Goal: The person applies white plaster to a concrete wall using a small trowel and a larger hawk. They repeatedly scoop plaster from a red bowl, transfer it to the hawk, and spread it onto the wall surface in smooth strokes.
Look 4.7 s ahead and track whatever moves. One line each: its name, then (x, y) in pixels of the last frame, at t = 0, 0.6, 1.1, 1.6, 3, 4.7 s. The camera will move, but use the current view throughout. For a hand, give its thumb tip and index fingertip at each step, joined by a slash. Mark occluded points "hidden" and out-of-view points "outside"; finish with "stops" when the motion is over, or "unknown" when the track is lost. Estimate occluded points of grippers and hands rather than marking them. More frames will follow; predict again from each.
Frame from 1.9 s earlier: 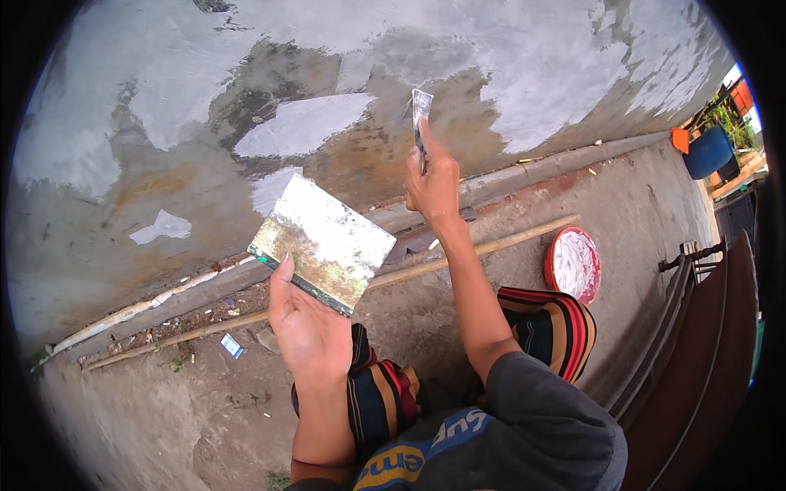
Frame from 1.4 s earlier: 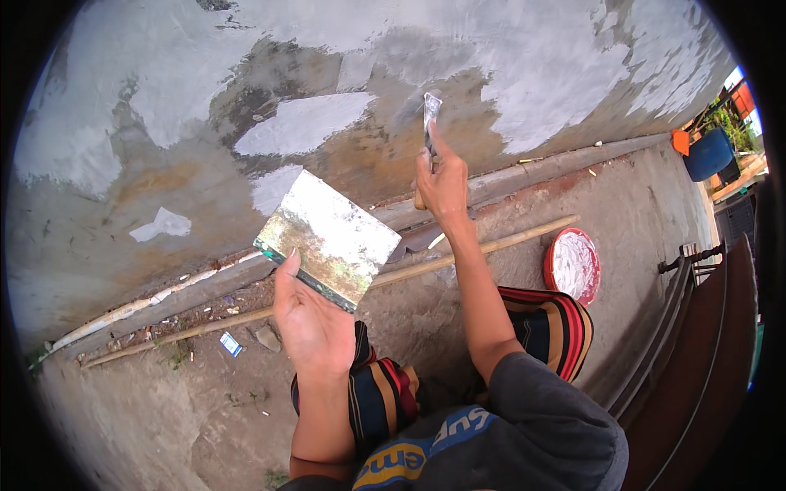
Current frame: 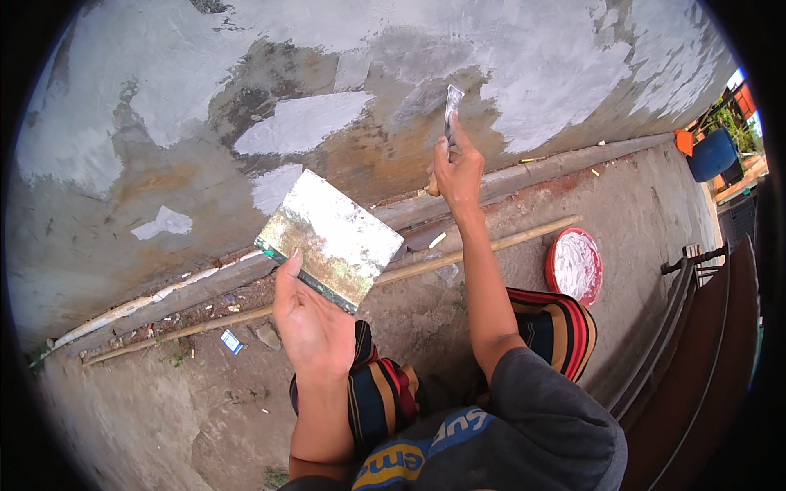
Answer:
wide metal scraper with green grip (hawk): (329, 239) (335, 237) (339, 235) hidden (352, 235) (355, 242)
small putty knife with wooden handle: (447, 135) (405, 165) (415, 172) (429, 167) (392, 161) (451, 149)
right hand: (440, 143)/(449, 116) (399, 168)/(411, 143) (413, 181)/(416, 149) (428, 171)/(435, 144) (383, 169)/(400, 141) (444, 152)/(456, 130)

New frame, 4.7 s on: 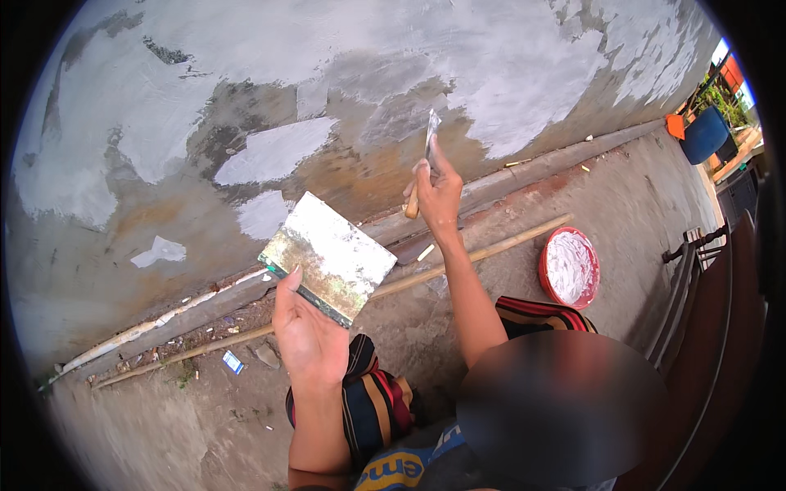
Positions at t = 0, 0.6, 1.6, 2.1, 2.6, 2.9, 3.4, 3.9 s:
small putty knife with wooden handle: (426, 158) (418, 152) (433, 155) (440, 160) (466, 140) (466, 164) (456, 166) (449, 175)
left hand: (294, 272)/(309, 243) (297, 267)/(312, 237) (291, 270)/(310, 238) (294, 268)/(310, 238) (299, 261)/(314, 234) (301, 257)/(317, 231) (301, 258)/(317, 233) (294, 262)/(311, 236)
right hand: (419, 163)/(430, 139) (416, 152)/(420, 127) (435, 161)/(427, 134) (441, 165)/(436, 137) (461, 142)/(470, 119) (475, 161)/(464, 146) (465, 167)/(459, 170) (456, 175)/(449, 177)

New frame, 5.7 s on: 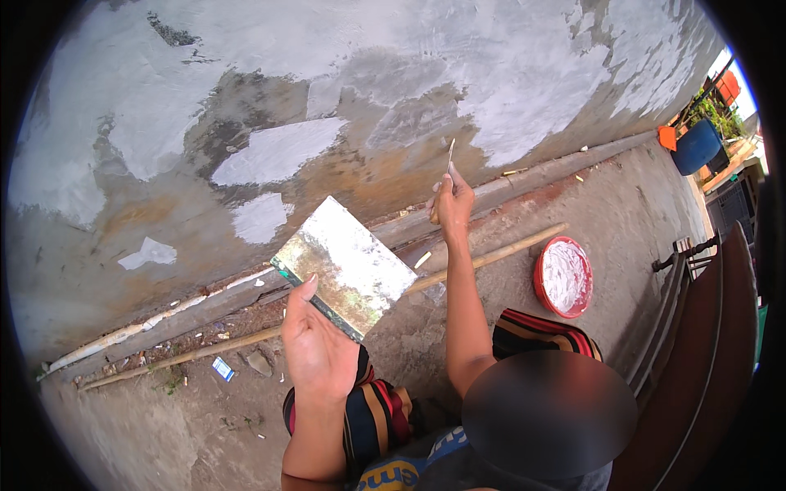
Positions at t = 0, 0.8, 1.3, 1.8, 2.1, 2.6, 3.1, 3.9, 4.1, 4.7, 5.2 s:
small putty knife with wooden handle: (446, 179) (400, 197) (429, 182) (437, 182) (448, 176) (447, 181) (381, 190) (363, 203) (408, 206) (412, 196) (405, 198)
right hand: (440, 178)/(443, 164) (397, 196)/(405, 177) (425, 182)/(425, 167) (433, 179)/(433, 164) (442, 174)/(443, 159) (442, 178)/(444, 163) (373, 192)/(387, 175) (358, 209)/(376, 188) (401, 207)/(410, 184) (402, 198)/(407, 176) (399, 199)/(408, 177)

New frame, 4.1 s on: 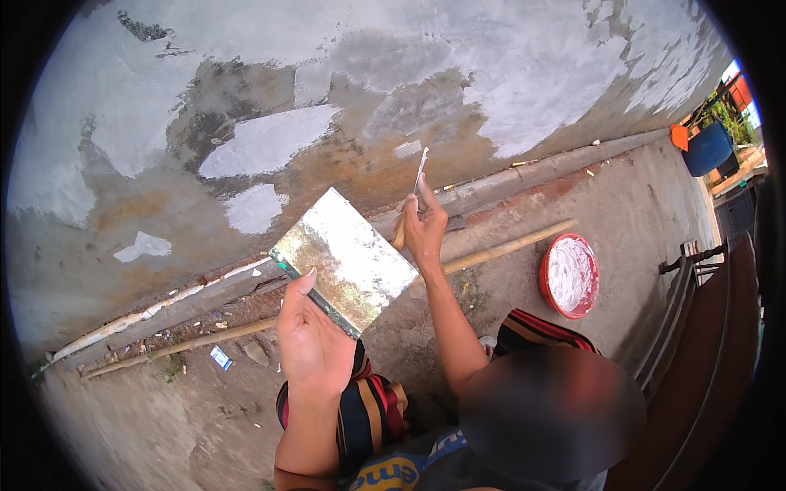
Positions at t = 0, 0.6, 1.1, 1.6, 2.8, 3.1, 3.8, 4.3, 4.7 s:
small putty knife with wooden handle: (413, 196) (417, 186) (410, 188) (428, 185) (413, 187) (419, 187) (364, 176) (402, 175) (407, 179)
left hand: (306, 275)/(326, 242) (301, 273)/(323, 242) (300, 277)/(323, 244) (300, 275)/(322, 243) (303, 272)/(325, 240) (303, 271)/(325, 241) (300, 278)/(320, 246) (296, 285)/(318, 250) (293, 287)/(317, 251)
right hand: (405, 198)/(416, 174) (406, 188)/(412, 165) (404, 189)/(414, 166) (415, 189)/(425, 169) (408, 188)/(415, 166) (406, 191)/(414, 167) (350, 182)/(374, 160) (392, 181)/(405, 154) (398, 181)/(409, 156)

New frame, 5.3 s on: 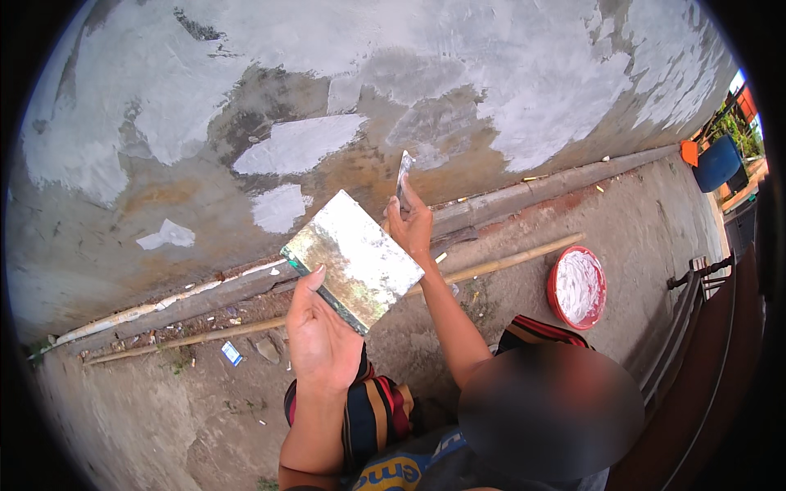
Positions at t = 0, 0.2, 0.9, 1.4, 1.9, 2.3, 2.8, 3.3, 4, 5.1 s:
wide metal scraper with green grip (hawk): (351, 260) (345, 262) (348, 263) (348, 264) (346, 264) (342, 263) (344, 261) (345, 261) (365, 256) (436, 268)
small putty knife with wooden handle: (402, 194) (405, 186) (403, 184) (390, 169) (409, 169) (418, 183) (408, 181) (436, 192) (474, 166) (480, 248)
left hand: (314, 270)/(335, 241) (308, 273)/(327, 244) (307, 275)/(327, 244) (308, 274)/(329, 244) (307, 274)/(329, 243) (305, 275)/(327, 244) (309, 272)/(330, 241) (308, 270)/(327, 242) (328, 260)/(344, 237) (430, 260)/(428, 250)
right hand: (397, 198)/(407, 173) (390, 194)/(410, 167) (393, 191)/(408, 163) (381, 176)/(404, 149) (401, 181)/(415, 152) (409, 190)/(421, 166) (398, 189)/(411, 163) (428, 196)/(441, 172) (471, 161)/(463, 163) (495, 258)/(486, 242)

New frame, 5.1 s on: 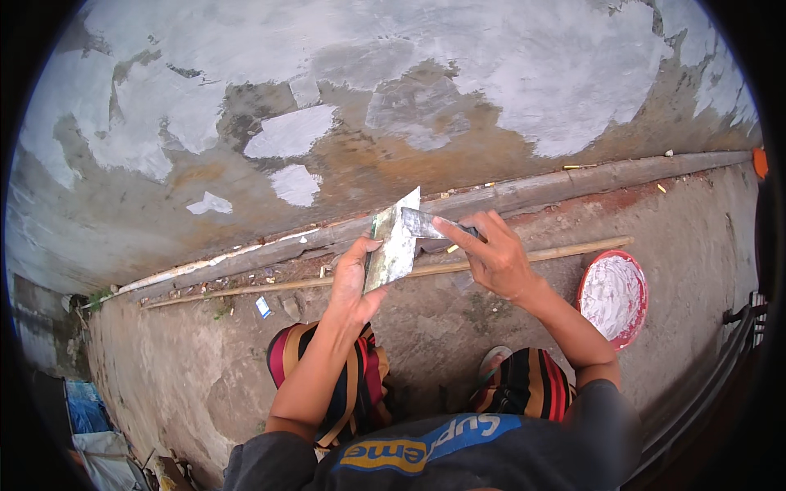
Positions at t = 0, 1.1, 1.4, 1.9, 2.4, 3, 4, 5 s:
wide metal scraper with green grip (hawk): (392, 243) (404, 254) (409, 254) (406, 261) (421, 269) (419, 275) (427, 272) (421, 269)
small putty knife with wooden handle: (441, 228) (478, 240) (488, 252) (506, 253) (519, 248) (493, 268) (510, 237) (496, 254)
left hand: (380, 234)/(390, 225) (388, 244)/(402, 221) (393, 244)/(405, 220) (390, 247)/(410, 227) (408, 257)/(423, 239) (408, 260)/(438, 246) (414, 256)/(421, 234) (412, 254)/(417, 237)
right hand: (470, 243)/(436, 221) (481, 234)/(473, 253) (483, 248)/(483, 270) (506, 248)/(509, 271) (519, 238)/(518, 269) (487, 274)/(512, 272) (508, 239)/(511, 227) (498, 256)/(499, 242)

